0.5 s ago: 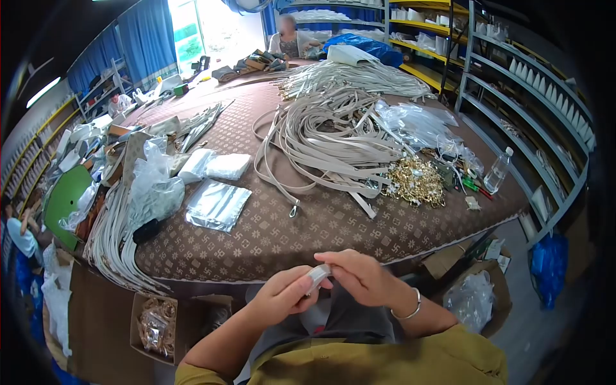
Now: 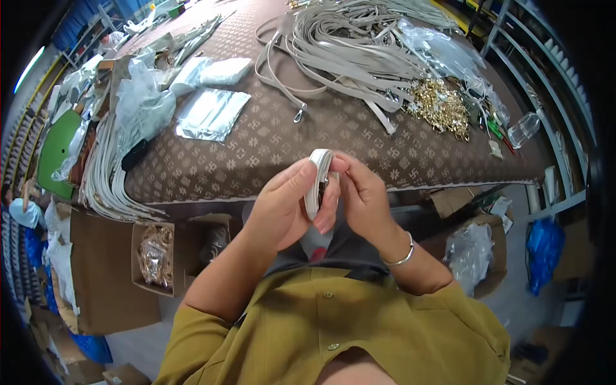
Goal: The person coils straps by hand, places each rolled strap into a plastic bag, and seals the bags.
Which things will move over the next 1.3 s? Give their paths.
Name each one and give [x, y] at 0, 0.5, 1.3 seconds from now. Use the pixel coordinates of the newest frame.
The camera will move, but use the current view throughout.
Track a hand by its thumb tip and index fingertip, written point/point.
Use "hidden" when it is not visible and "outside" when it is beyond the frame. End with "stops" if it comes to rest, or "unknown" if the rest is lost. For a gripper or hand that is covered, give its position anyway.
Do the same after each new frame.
white strap with metal buckle: [318, 175] [285, 147] [316, 166]
left hand: [307, 156]/[346, 163] [264, 119]/[287, 113] [291, 159]/[332, 198]
right hand: [344, 166]/[328, 150] [322, 226]/[321, 209] [359, 192]/[346, 188]

